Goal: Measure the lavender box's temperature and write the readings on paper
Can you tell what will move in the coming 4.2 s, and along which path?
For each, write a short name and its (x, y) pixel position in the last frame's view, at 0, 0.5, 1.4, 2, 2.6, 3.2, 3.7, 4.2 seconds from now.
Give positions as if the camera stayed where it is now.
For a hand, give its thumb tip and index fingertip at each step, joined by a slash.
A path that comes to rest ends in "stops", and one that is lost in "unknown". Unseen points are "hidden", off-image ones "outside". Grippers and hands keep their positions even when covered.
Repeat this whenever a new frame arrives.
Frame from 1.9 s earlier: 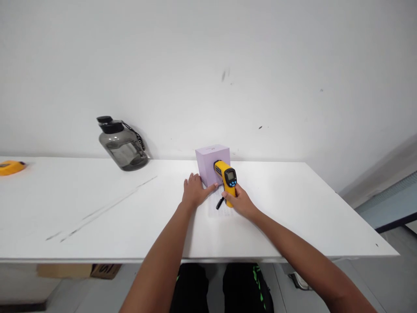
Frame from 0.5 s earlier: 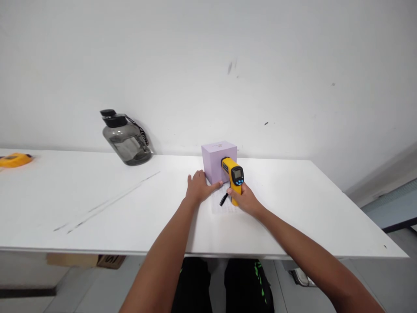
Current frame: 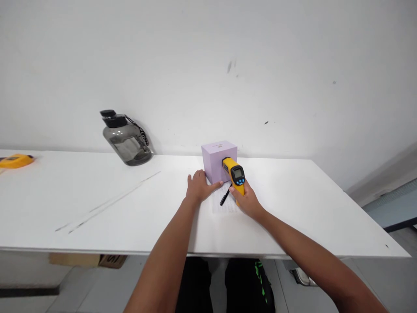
yellow infrared thermometer: (236, 176) (250, 169) (249, 170) (248, 170) (246, 170) (244, 168) (254, 170) (257, 174)
left hand: (221, 182)/(209, 177) (221, 182)/(208, 174) (215, 178)/(205, 167) (211, 177)/(203, 172) (211, 176)/(203, 171) (211, 176)/(204, 171) (208, 174)/(203, 175) (211, 175)/(203, 175)
right hand: (229, 187)/(231, 182) (242, 178)/(245, 169) (241, 179)/(243, 169) (240, 180)/(243, 168) (239, 180)/(241, 169) (240, 178)/(244, 167) (256, 175)/(256, 169) (237, 190)/(223, 184)

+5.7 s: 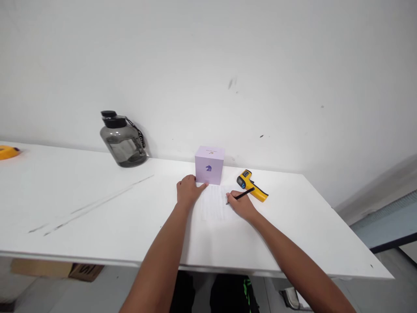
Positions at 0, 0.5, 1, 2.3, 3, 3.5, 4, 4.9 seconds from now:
yellow infrared thermometer: (250, 185) (250, 185) (250, 185) (250, 185) (250, 185) (250, 185) (246, 182) (232, 185)
black pen: (240, 196) (240, 195) (241, 195) (241, 195) (243, 195) (222, 207) (219, 211) (219, 211)
left hand: (205, 183)/(198, 182) (206, 183)/(198, 182) (206, 183)/(199, 182) (206, 183)/(198, 182) (206, 183)/(198, 182) (205, 182)/(197, 182) (204, 183)/(199, 182) (210, 185)/(199, 172)
right hand: (226, 194)/(234, 203) (227, 194)/(233, 203) (226, 196)/(233, 204) (228, 194)/(235, 202) (229, 191)/(235, 201) (231, 198)/(222, 192) (245, 189)/(250, 181) (222, 196)/(226, 192)

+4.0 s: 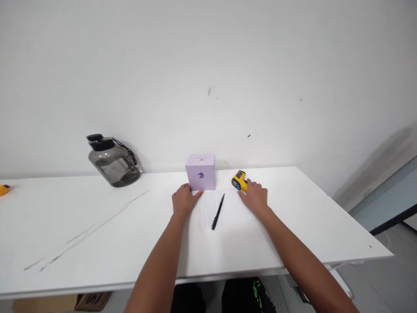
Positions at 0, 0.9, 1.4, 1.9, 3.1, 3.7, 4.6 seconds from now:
yellow infrared thermometer: (241, 183) (225, 188) (223, 188) stops
left hand: (200, 190)/(195, 190) (206, 191)/(193, 180) (209, 184)/(192, 170) unknown
right hand: (241, 190)/(245, 181) (217, 201)/(221, 197) (215, 202)/(220, 198) (216, 201)/(221, 199) stops

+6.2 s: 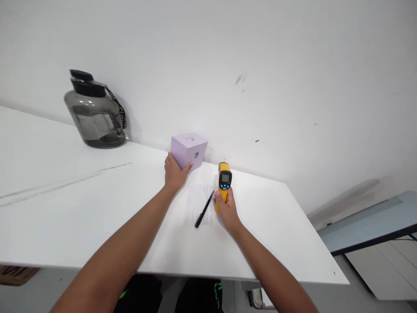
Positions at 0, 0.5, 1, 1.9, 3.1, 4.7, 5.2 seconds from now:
yellow infrared thermometer: hidden hidden (237, 180) (241, 182) (243, 190) stops
black pen: (205, 210) (205, 210) (205, 210) (205, 210) (238, 208) (237, 201) (236, 202)

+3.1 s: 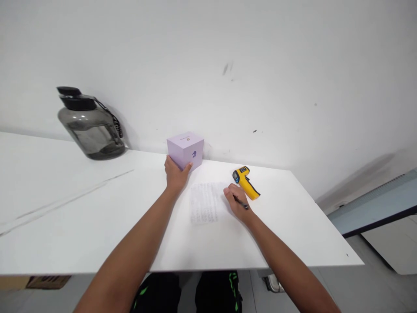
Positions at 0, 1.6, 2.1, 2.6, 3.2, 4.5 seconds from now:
right hand: (223, 188)/(230, 200) (222, 184)/(219, 186) (222, 183)/(219, 186) (221, 185)/(218, 186) (216, 194)/(224, 204) (216, 195)/(225, 205)

